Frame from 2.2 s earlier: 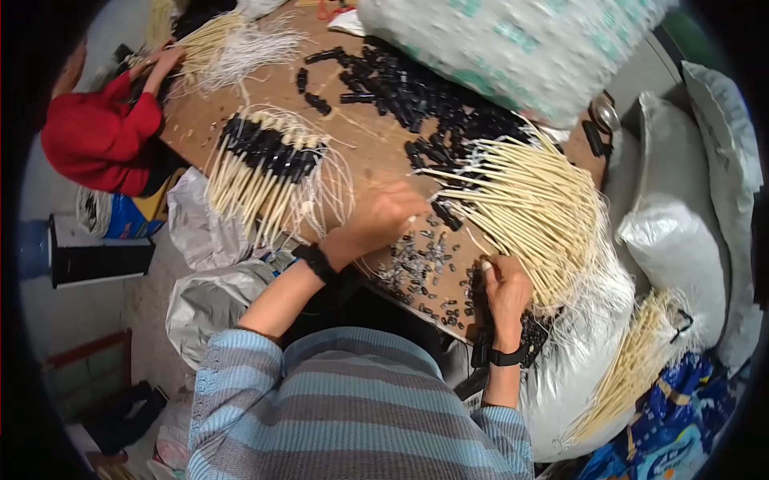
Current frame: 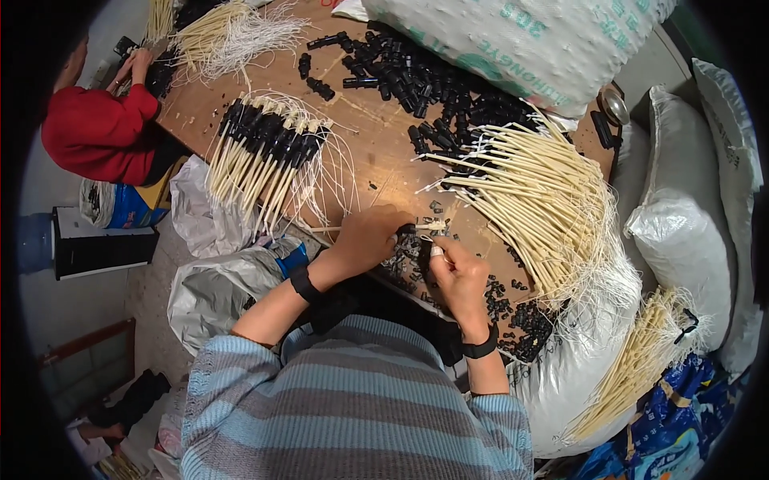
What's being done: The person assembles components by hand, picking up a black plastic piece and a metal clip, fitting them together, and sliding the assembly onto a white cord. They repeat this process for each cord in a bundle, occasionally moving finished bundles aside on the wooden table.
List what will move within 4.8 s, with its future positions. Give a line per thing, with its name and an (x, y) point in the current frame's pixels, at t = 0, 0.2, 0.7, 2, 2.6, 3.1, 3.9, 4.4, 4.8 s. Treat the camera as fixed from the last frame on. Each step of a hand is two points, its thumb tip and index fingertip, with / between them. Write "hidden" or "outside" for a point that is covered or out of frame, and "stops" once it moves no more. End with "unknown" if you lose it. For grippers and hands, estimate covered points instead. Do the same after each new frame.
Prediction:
black plastic sleeve: (405, 230) (413, 239) (415, 253) (422, 255) (416, 241) (428, 253) (368, 197) hidden hidden
cream stick with white cord: (384, 228) (388, 235) (403, 247) (402, 253) (399, 237) (405, 249) (330, 204) hidden hidden
left hand: (387, 235)/(407, 217) (394, 243)/(417, 226) (406, 248)/(418, 240) (397, 228)/(405, 222) (415, 243)/(424, 230) (417, 258)/(432, 243) (356, 201)/(361, 189) (391, 158)/(408, 140) (387, 162)/(396, 146)
right hand: (437, 251)/(436, 237) (434, 251)/(432, 241) (426, 256)/(428, 250) (437, 252)/(432, 254) (433, 243)/(429, 241) (456, 253)/(451, 240) (438, 230)/(447, 209) (484, 245)/(488, 238) (517, 259)/(518, 253)

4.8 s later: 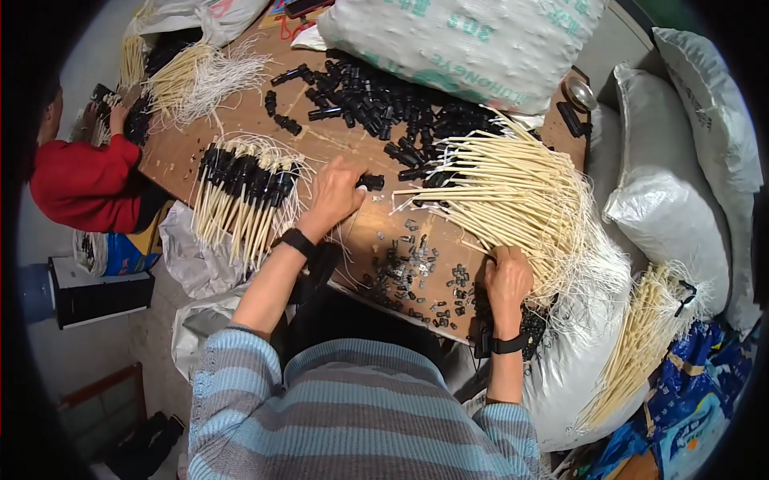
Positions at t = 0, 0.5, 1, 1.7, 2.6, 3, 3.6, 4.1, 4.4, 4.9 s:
black plastic sleeve: (370, 182) (370, 223) (390, 247) (365, 232) (386, 253) (390, 259) (391, 261) (393, 273) (395, 272) (401, 277)
cream stick with white cord: hidden (411, 239) (409, 257) (373, 227) (368, 253) (375, 257) (377, 261) (383, 271) (386, 272) (382, 280)
left hand: (357, 188)/(364, 171) (363, 231)/(375, 211) (376, 239)/(388, 234) (364, 241)/(363, 238) (371, 257)/(389, 242) (374, 266)/(392, 248) (377, 269)/(398, 249) (386, 278)/(405, 260) (383, 273)/(390, 267) (375, 235)/(391, 229)
right hand: (498, 262)/(498, 256) (441, 270)/(436, 254) (437, 278)/(428, 260) (471, 268)/(462, 261) (412, 263)/(410, 255) (410, 269)/(408, 260) (417, 268)/(412, 262) (407, 277)/(404, 267) (404, 276)/(403, 265) (412, 274)/(409, 273)

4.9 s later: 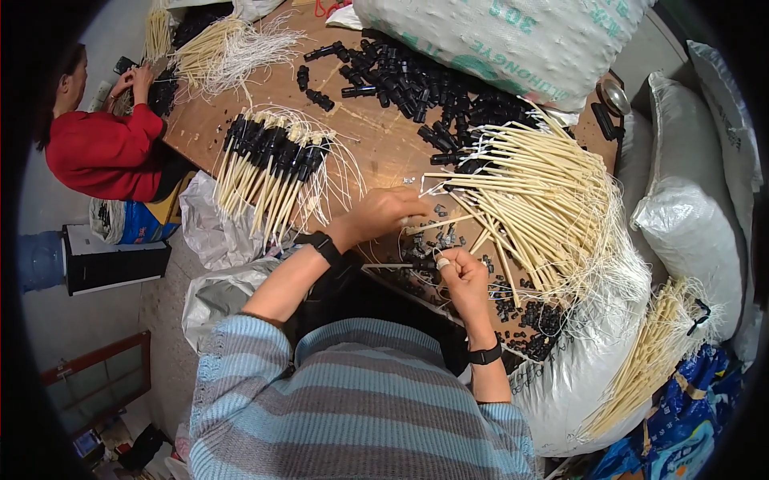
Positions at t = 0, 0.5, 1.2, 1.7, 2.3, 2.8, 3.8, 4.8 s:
black plastic sleeve: (427, 264) (422, 233) (421, 229) (423, 231) (420, 234) (426, 230) (256, 128) hidden
cream stick with white cord: (407, 265) (402, 231) (407, 228) (405, 228) (407, 236) (405, 231) (244, 160) hidden
left hand: (404, 218)/(421, 213) (420, 234)/(426, 218) (413, 229)/(421, 217) (417, 234)/(429, 211) (414, 231)/(426, 221) (414, 240)/(435, 222) (255, 139)/(251, 124) (405, 173)/(417, 170)
right hand: (438, 261)/(436, 260) (431, 233)/(425, 231) (432, 235)/(431, 236) (432, 237)/(431, 231) (426, 246)/(430, 241) (446, 244)/(443, 230) (389, 237)/(388, 218) (493, 258)/(488, 247)

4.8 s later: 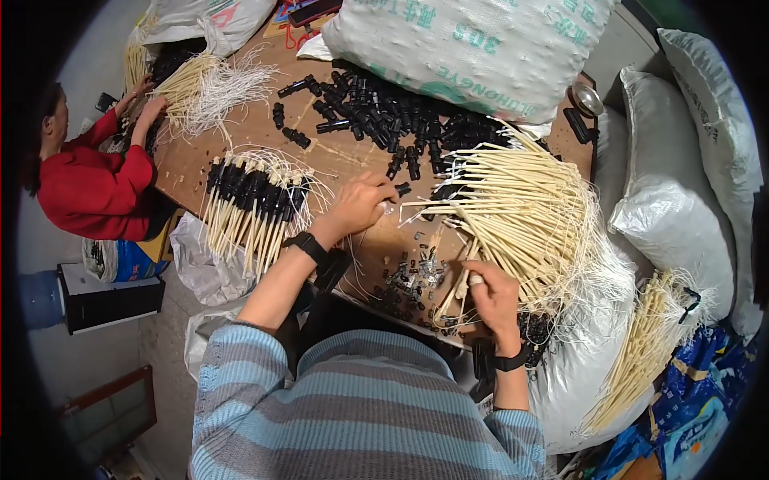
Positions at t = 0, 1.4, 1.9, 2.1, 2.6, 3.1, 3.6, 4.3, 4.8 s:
black plastic sleeve: (399, 190) (386, 229) (387, 244) (421, 266) (386, 248) (396, 258) (396, 262) (400, 267) (414, 272)
cream stick with white cord: hidden (432, 249) (421, 256) (421, 265) (385, 247) (382, 257) (387, 260) (391, 263) (392, 270)
left hand: (383, 202)/(394, 198) (375, 238)/(393, 217) (387, 243)/(395, 236) (406, 264)/(414, 253) (387, 262)/(395, 248) (382, 267)/(399, 248) (394, 270)/(410, 248) (395, 262)/(399, 255) (380, 211)/(389, 201)
right hand: (474, 276)/(468, 266) (456, 278)/(456, 266) (456, 269)/(456, 246) (448, 261)/(448, 248) (406, 273)/(406, 263) (417, 267)/(415, 259) (417, 270)/(411, 257) (413, 265)/(412, 257) (429, 270)/(426, 267)

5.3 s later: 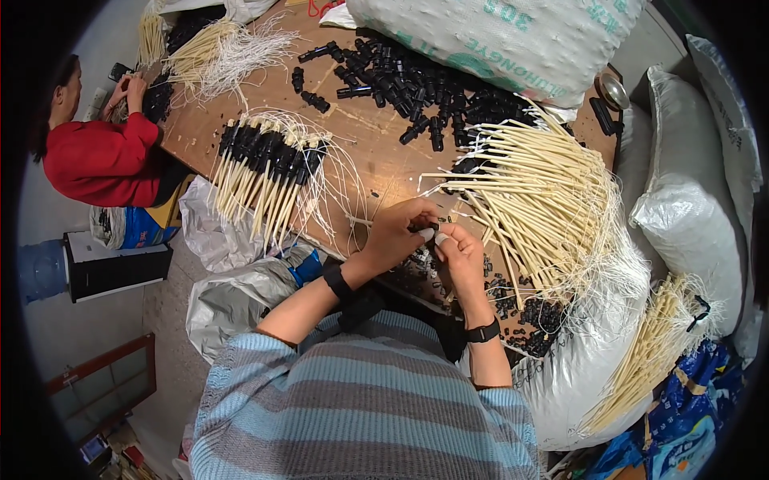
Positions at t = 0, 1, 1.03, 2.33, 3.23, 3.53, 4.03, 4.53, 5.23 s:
black plastic sleeve: hidden hidden hidden (413, 145) (255, 169) (280, 170) (398, 206) (401, 213) (407, 222)
cream stick with white cord: hidden hidden hidden hidden hidden hidden (440, 220) (431, 239) (399, 225)
left hand: (427, 233)/(434, 216) (412, 243)/(426, 224) (414, 245)/(427, 226) (408, 160)/(405, 154) (260, 177)/(248, 167) (286, 181)/(283, 157) (400, 220)/(407, 204) (399, 228)/(417, 218) (403, 233)/(407, 217)
right hand: (437, 235)/(430, 230) (442, 252)/(436, 234) (442, 250)/(439, 236) (501, 252)/(506, 248) (509, 241)/(513, 235) (512, 241)/(514, 238) (473, 255)/(468, 239) (457, 256)/(449, 238) (418, 265)/(421, 247)

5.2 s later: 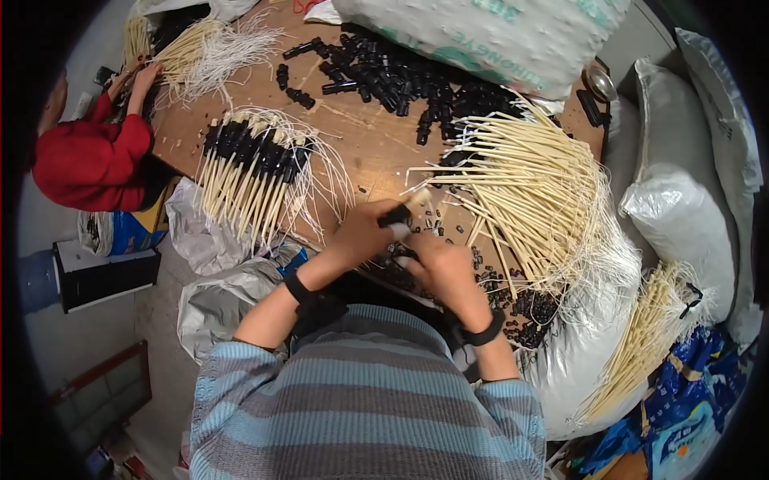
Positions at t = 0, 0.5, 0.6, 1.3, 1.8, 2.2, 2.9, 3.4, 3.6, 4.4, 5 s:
black plastic sleeve: (394, 216) (392, 222) (394, 225) (403, 233) (405, 236) (406, 246) (423, 254) (424, 250) (424, 249) (426, 242) hidden
cream stick with white cord: (387, 220) (361, 225) (364, 226) (371, 230) (373, 232) (382, 240) (401, 251) (382, 228) (380, 229) (391, 229) (351, 229)
left hand: (391, 228)/(394, 211) (378, 231)/(395, 208) (379, 234)/(397, 211) (387, 239)/(407, 221) (392, 239)/(409, 225) (397, 245)/(421, 225) (399, 216)/(415, 209) (422, 243)/(432, 233) (419, 240)/(430, 229) (413, 244)/(430, 226) (393, 238)/(400, 231)
right hand: (407, 259)/(410, 240) (422, 237)/(420, 227) (423, 235)/(421, 224) (430, 245)/(426, 233) (427, 249)/(422, 238) (415, 251)/(413, 238) (437, 254)/(435, 247) (430, 235)/(425, 233) (427, 237)/(423, 233) (447, 241)/(441, 233) (414, 249)/(414, 237)

